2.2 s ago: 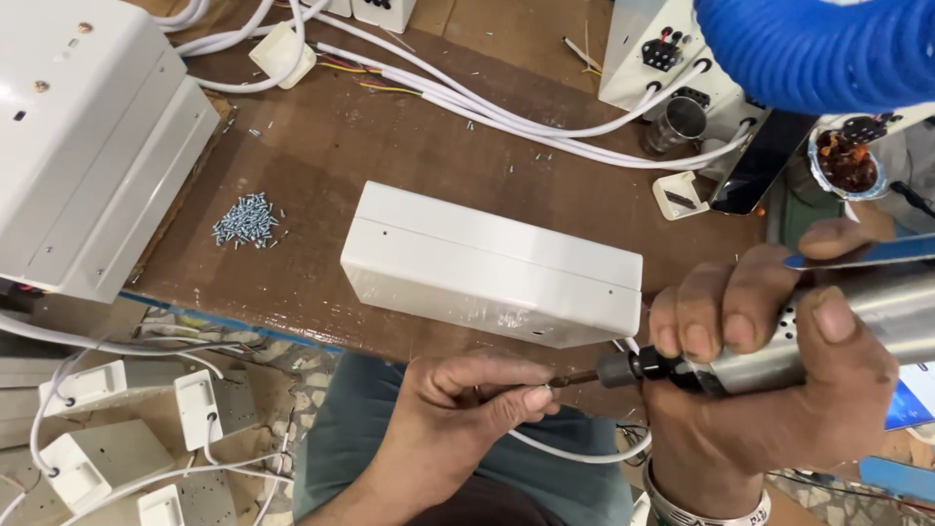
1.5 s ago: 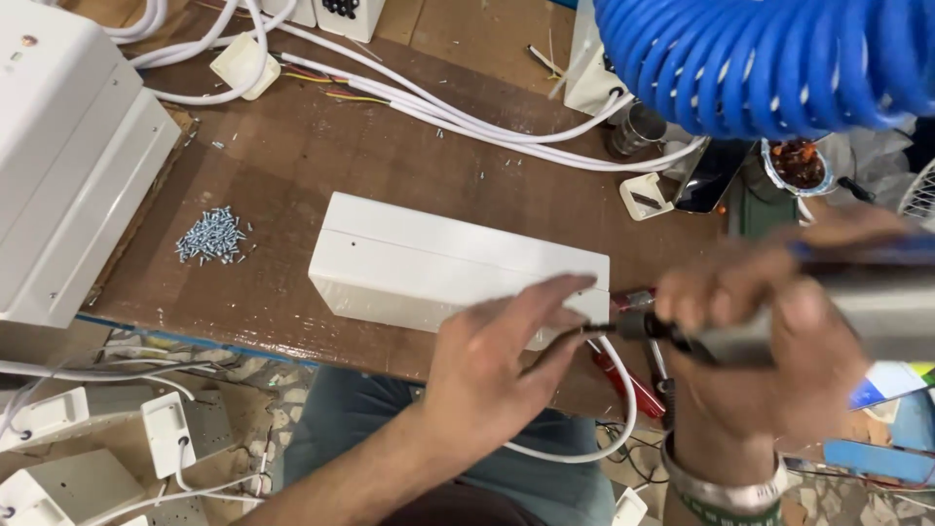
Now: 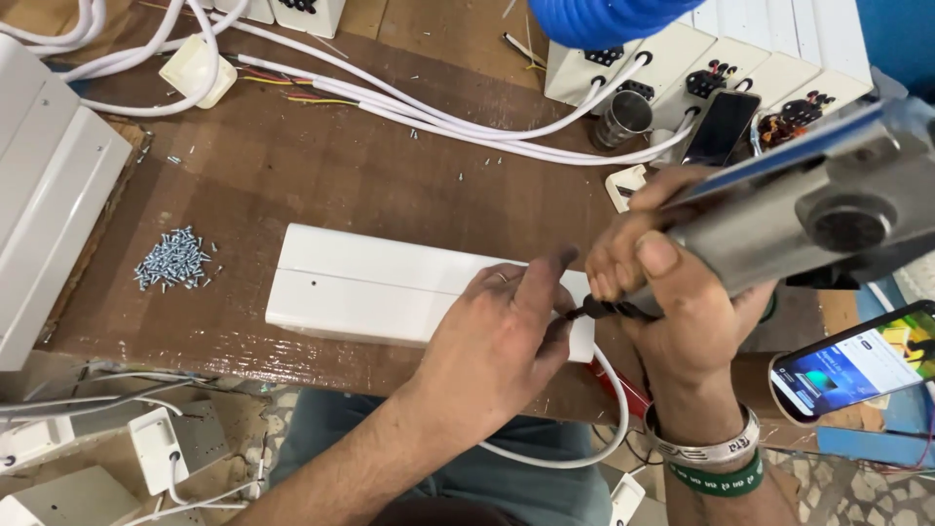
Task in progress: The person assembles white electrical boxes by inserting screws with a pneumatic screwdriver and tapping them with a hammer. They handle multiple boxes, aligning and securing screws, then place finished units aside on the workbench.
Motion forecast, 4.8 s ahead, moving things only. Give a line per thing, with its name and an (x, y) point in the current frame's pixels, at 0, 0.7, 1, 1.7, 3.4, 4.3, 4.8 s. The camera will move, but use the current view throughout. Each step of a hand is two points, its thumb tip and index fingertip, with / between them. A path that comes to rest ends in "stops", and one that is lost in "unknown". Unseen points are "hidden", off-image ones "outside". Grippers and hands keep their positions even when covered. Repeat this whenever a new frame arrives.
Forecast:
silver pneumatic screwdriver with blue coiled hose: (760, 234) (748, 241) (745, 237) (735, 236) (691, 320) (433, 302) (425, 295)
left hand: (560, 329)/(563, 258) (552, 333)/(556, 238) (553, 331)/(559, 239) (552, 331)/(557, 242) (213, 291)/(215, 276) (305, 412)/(309, 385) (301, 403)/(305, 380)
right hand: (646, 245)/(646, 211) (628, 265)/(647, 232) (629, 258)/(642, 224) (624, 253)/(643, 222) (761, 229)/(730, 224) (421, 273)/(405, 200) (411, 279)/(401, 227)

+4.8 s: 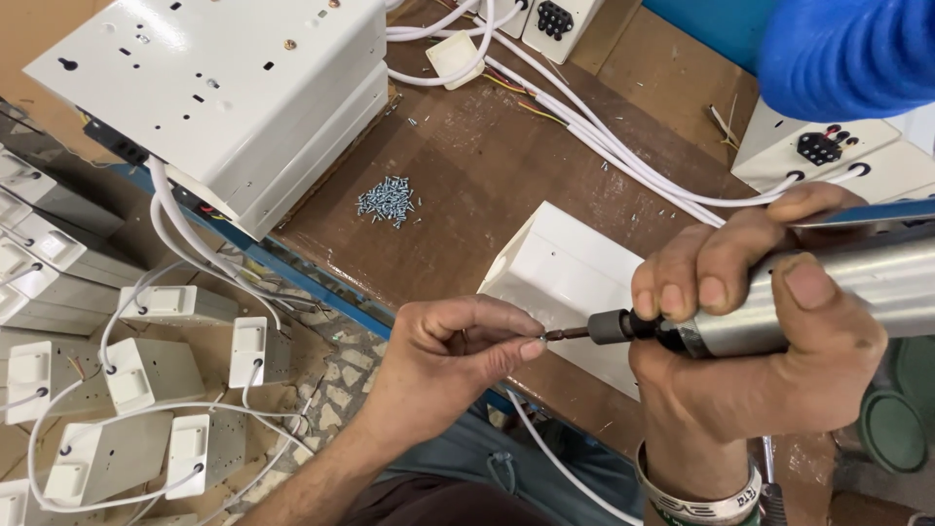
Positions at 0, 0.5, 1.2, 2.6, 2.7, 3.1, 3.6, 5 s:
white electrical box with cable: (596, 289) (596, 289) (596, 289) (596, 289) (596, 289) (596, 289) (596, 289) (604, 311)
silver pneumatic screwdriver with blue coiled hose: (789, 300) (788, 290) (743, 146) (751, 162) (752, 164) (750, 165) (737, 138) (730, 294)
small silver screw: (539, 338) (549, 324) (559, 256) (557, 257) (558, 258) (558, 258) hidden hidden
left hand: (528, 352)/(533, 335) (545, 336)/(539, 268) (554, 270)/(543, 178) (559, 274)/(536, 175) (559, 274)/(535, 177) (557, 271)/(538, 177) (556, 273)/(543, 184) (464, 292)/(480, 275)
right hand: (800, 282)/(772, 242) (785, 281)/(772, 220) (633, 156)/(644, 117) (635, 177)/(653, 151) (634, 181)/(654, 157) (636, 181)/(653, 129) (620, 155)/(633, 118) (616, 369)/(670, 270)

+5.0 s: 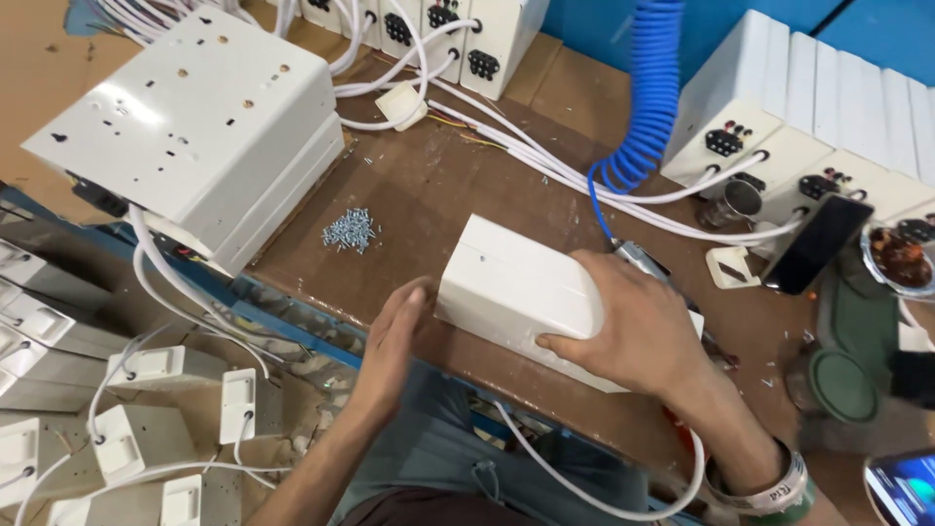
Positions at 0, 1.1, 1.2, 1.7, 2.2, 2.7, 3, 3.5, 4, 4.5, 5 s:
white electrical box with cable: (548, 300) (543, 196) (466, 194) (231, 47) (232, 72) (234, 101) stops
white electrical box with cable: (726, 102) (726, 102) (726, 102) (726, 102) (726, 102) (726, 102) (726, 102) (726, 102) (745, 72) (775, 53) (864, 144)
left hand: (413, 295)/(431, 281) (262, 408)/(313, 290) (239, 350)/(211, 257) outside/(38, 71) (13, 76)/(30, 107) outside (509, 235)/(494, 212) (584, 271)/(577, 253) (582, 265)/(572, 250) (581, 256)/(569, 239) (515, 188)/(527, 173)
right hand: (546, 341)/(580, 250) (536, 373)/(518, 310) (497, 279)/(483, 237) (216, 62)/(257, 104) (218, 49)/(272, 106) (357, 158)/(370, 185) (601, 251)/(603, 251) (744, 116)/(797, 116) (704, 77)/(779, 68) (787, 40)/(862, 23) (906, 227)/outside

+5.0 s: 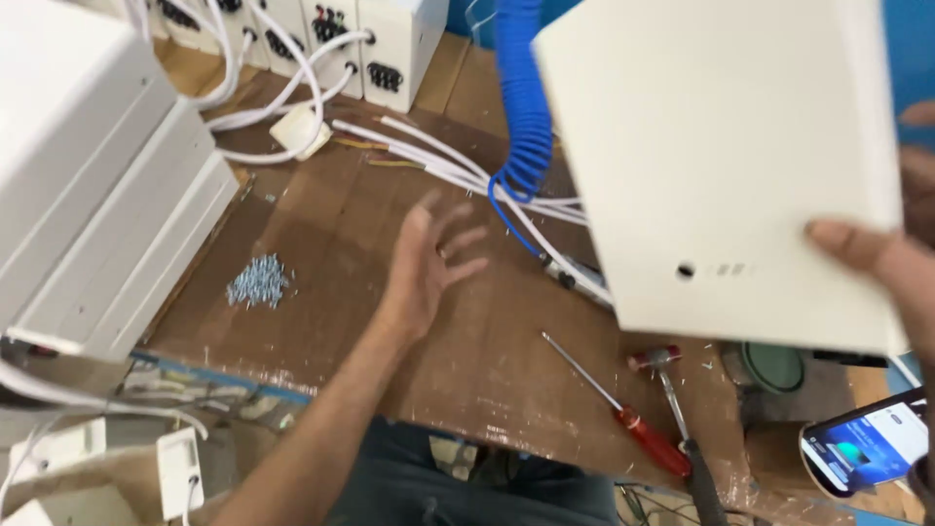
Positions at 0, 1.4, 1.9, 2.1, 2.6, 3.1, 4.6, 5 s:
white electrical box with cable: (730, 168) (483, 355) (485, 342) (487, 342) (489, 340) (486, 337) (499, 351) (497, 335)
red-faced hammer with black grip: (678, 416) (691, 391) (690, 430) (679, 428) (663, 422) (680, 459) (437, 443) (729, 392)
left hand: (423, 219)/(440, 194) (540, 420)/(548, 314) (543, 407)/(544, 307) (548, 406)/(547, 306) (542, 404)/(545, 304) (542, 405)/(544, 302) (314, 262)/(363, 271) (339, 272)/(369, 271)
right hand: (798, 218)/(840, 143) (689, 415)/(705, 404) (655, 441)/(652, 427) (641, 439)/(639, 423) (627, 433)/(623, 426) (671, 475)/(663, 447) (449, 464)/(443, 447) (707, 413)/(727, 381)

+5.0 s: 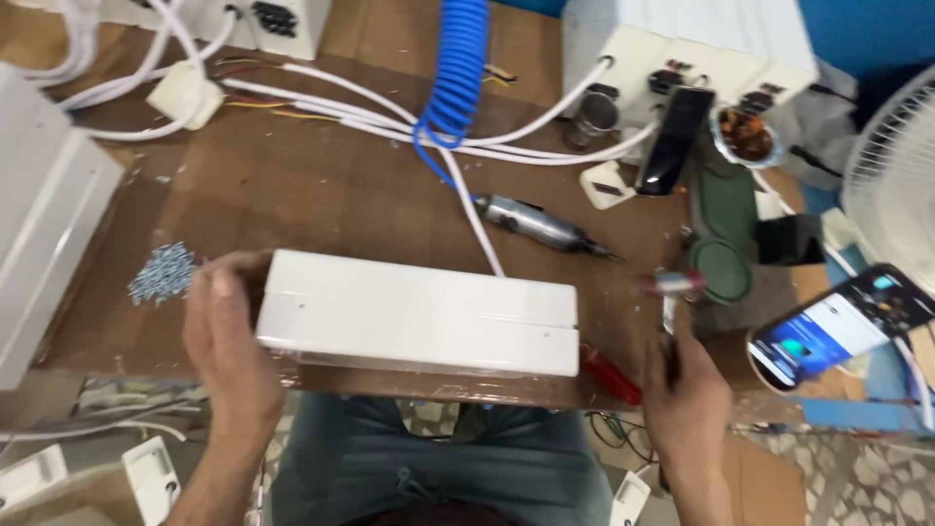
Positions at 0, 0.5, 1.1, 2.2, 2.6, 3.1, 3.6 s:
silver pneumatic screwdriver with blue coiled hose: (538, 225) (538, 225) (538, 225) (524, 226) (576, 204) (656, 238) (682, 231)
red-faced hammer with black grip: (669, 329) (644, 289) (652, 295) (669, 367) stops
left hand: (219, 275)/(265, 266) (110, 343)/(126, 341) (193, 314)/(202, 322) (159, 379)/(156, 378) (145, 384)/(145, 384) (218, 333)/(200, 332) (630, 127)/(622, 114)
right hand: (652, 351)/(668, 317) (544, 257)/(562, 224) (654, 289)/(662, 284) (538, 255)/(547, 207) (564, 221)/(574, 207) (641, 224)/(629, 222) (651, 248)/(657, 233)

